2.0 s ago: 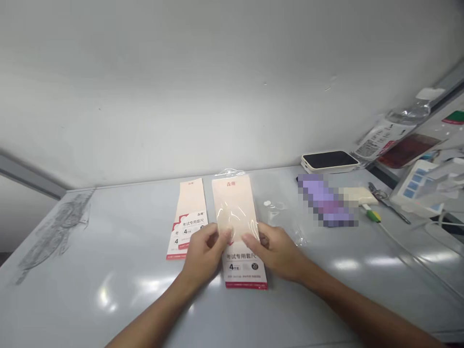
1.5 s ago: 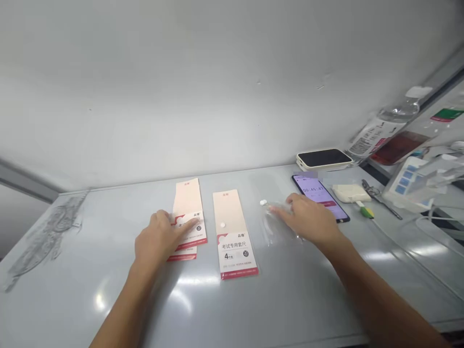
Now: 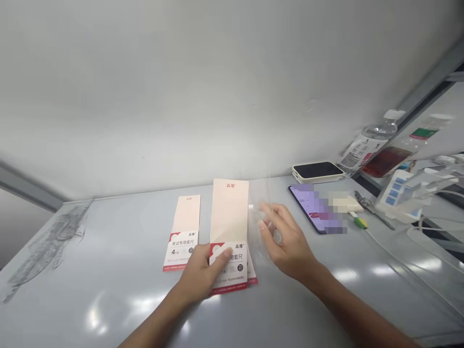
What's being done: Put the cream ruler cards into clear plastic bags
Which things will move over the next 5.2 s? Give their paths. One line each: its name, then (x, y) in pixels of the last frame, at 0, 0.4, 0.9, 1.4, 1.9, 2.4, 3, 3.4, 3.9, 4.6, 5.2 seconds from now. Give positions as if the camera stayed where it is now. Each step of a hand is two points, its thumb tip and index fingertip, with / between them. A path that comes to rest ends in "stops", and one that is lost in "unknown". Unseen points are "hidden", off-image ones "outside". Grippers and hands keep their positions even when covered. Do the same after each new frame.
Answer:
cream ruler card: (229, 234) (226, 230) (226, 242) (221, 228) (225, 230) (230, 237) (237, 238) (240, 241) (243, 241) (242, 247) (232, 236)
clear plastic snap bag: (262, 224) (257, 226) (268, 219) (260, 239) (257, 234) (249, 231) (243, 232) (240, 239) (243, 238) (242, 245) (232, 234)
left hand: (233, 252)/(226, 272) (228, 246)/(220, 266) (224, 254)/(225, 266) (220, 237)/(222, 237) (216, 235)/(221, 230) (219, 239)/(225, 248) (224, 241)/(217, 251) (219, 249)/(214, 266) (225, 253)/(221, 260) (232, 257)/(235, 261) (223, 238)/(216, 249)
right hand: (264, 225)/(255, 202) (261, 233)/(251, 208) (273, 219)/(261, 203) (261, 220)/(247, 206) (251, 229)/(242, 213) (248, 232)/(238, 221) (244, 241)/(232, 235) (237, 252)/(229, 253) unknown

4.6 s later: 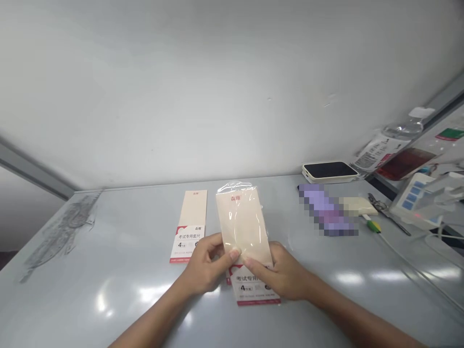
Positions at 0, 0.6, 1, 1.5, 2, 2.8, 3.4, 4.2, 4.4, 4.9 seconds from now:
cream ruler card: (247, 244) (237, 232) (235, 237) stops
cream ruler card: (190, 225) (190, 225) (191, 226) (174, 230) (159, 228) (235, 244) (225, 245) (208, 229) (209, 228) (219, 239)
clear plastic snap bag: (247, 241) (237, 230) (235, 236) stops
clear plastic snap bag: hidden (271, 218) (273, 222) (281, 229) (277, 230) (268, 232) (264, 242) (255, 233) (252, 230) (258, 223)
left hand: (241, 252)/(244, 256) (231, 233)/(223, 244) (203, 223)/(183, 224) (184, 229)/(164, 230) (167, 225)/(149, 218) (233, 238)/(222, 222) (225, 232)/(219, 221) (212, 225)/(204, 215) (215, 226)/(209, 217) (221, 229)/(218, 217)
right hand: (246, 260)/(242, 271) (250, 239)/(254, 248) (270, 217)/(279, 215) (272, 229)/(288, 220) unknown

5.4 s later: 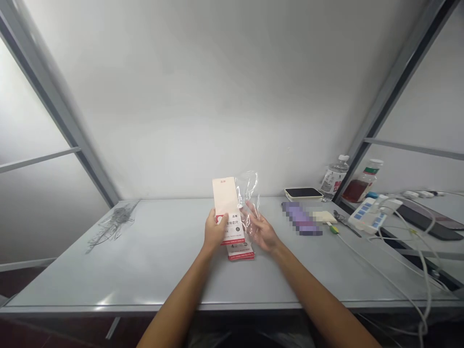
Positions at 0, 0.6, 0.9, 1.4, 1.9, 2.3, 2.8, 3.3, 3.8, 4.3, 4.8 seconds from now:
cream ruler card: (228, 210) (227, 219) (227, 220) (229, 224) (232, 230) (237, 231) (246, 224) stops
clear plastic snap bag: (249, 206) (248, 222) (248, 222) (249, 223) (247, 230) (244, 231) (246, 224) stops
left hand: (229, 213)/(227, 209) (227, 213)/(227, 211) (230, 217)/(229, 212) (232, 220)/(231, 218) (230, 215)/(234, 216) (234, 218)/(233, 220) (238, 223)/(233, 229) (238, 223)/(235, 230) (239, 224)/(236, 230) (241, 223)/(235, 219) (240, 225)/(240, 227)
right hand: (250, 214)/(246, 202) (244, 221)/(238, 210) (245, 220)/(243, 203) (247, 217)/(246, 202) (243, 220)/(239, 218) (242, 222)/(238, 222) (246, 217)/(243, 218) (243, 219)/(241, 221) (241, 226)/(243, 222) (244, 222)/(243, 223) (246, 220)/(243, 223)

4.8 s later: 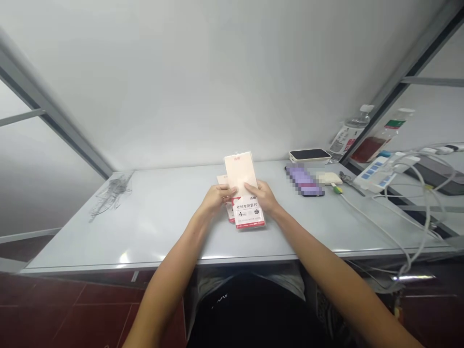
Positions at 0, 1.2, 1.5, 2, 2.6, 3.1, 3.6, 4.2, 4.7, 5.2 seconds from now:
cream ruler card: (244, 189) (238, 192) (235, 197) (232, 194) (244, 192) (246, 199) (246, 200) (240, 203) (241, 200) (247, 186)
clear plastic snap bag: (244, 189) (238, 191) (235, 196) (232, 193) (244, 191) (245, 198) (245, 200) (240, 203) (241, 199) (245, 185)
left hand: (239, 189)/(239, 192) (231, 187)/(222, 185) (226, 186)/(220, 193) (227, 191)/(226, 198) (236, 192)/(235, 197) (238, 199)/(237, 205) (239, 200)/(235, 206) (236, 200)/(234, 205) (235, 199)/(232, 205) (226, 186)/(224, 186)
right hand: (245, 184)/(242, 187) (242, 187)/(241, 188) (251, 183)/(251, 189) (246, 184)/(249, 185) (243, 190)/(248, 197) (245, 194)/(251, 200) (245, 195)/(252, 201) (241, 197)/(246, 203) (241, 196)/(245, 201) (246, 183)/(244, 189)

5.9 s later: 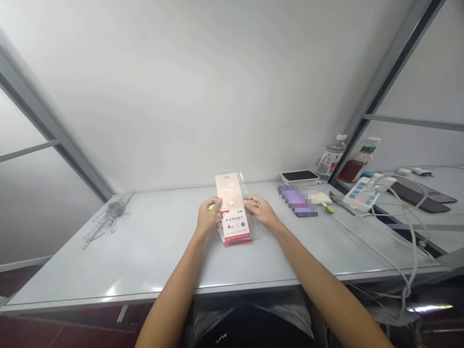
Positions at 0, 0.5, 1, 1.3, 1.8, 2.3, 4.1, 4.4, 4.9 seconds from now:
cream ruler card: (223, 207) (223, 207) (223, 207) (227, 219) (231, 212) (242, 215) (243, 220) (244, 221) (245, 214)
cream ruler card: (232, 206) (193, 218) stops
clear plastic snap bag: (223, 207) (223, 207) (223, 207) (227, 218) (231, 211) (242, 214) (243, 219) (244, 221) (244, 214)
clear plastic snap bag: (239, 205) (264, 212) (266, 213) (265, 214) hidden hidden hidden hidden hidden
left hand: (221, 199)/(223, 207) (187, 212)/(186, 215) (189, 214)/(187, 213) (224, 214)/(218, 221) (221, 208)/(222, 216) (233, 211)/(233, 219) (236, 223)/(235, 225) (237, 223)/(237, 225) (225, 212)/(225, 217)
right hand: (243, 202)/(241, 201) (268, 205)/(270, 202) (268, 206)/(272, 203) (256, 199)/(253, 198) (241, 204)/(241, 199) (239, 215)/(240, 220) (240, 220)/(240, 223) (241, 222)/(243, 224) (240, 213)/(238, 212)

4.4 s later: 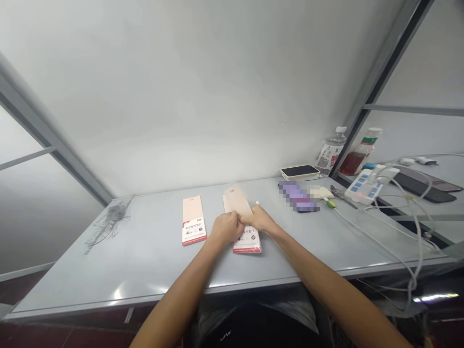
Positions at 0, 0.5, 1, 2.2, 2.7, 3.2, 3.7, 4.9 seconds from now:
cream ruler card: (244, 220) (245, 213) (241, 210) (195, 217) stops
clear plastic snap bag: (244, 219) (243, 213) (243, 208) (267, 209) stops
left hand: (238, 222)/(237, 224) (225, 212)/(225, 217) (231, 204)/(231, 212) (226, 214)/(227, 219) (228, 205)/(229, 212) (235, 217)/(233, 222) (234, 223)/(232, 227) (238, 223)/(237, 226)
right hand: (242, 221)/(244, 223) (240, 212)/(238, 210) (240, 207)/(239, 207) (260, 192)/(256, 192) (239, 205)/(237, 202) (242, 217)/(243, 220) (243, 222)/(247, 226) (243, 221)/(243, 219)

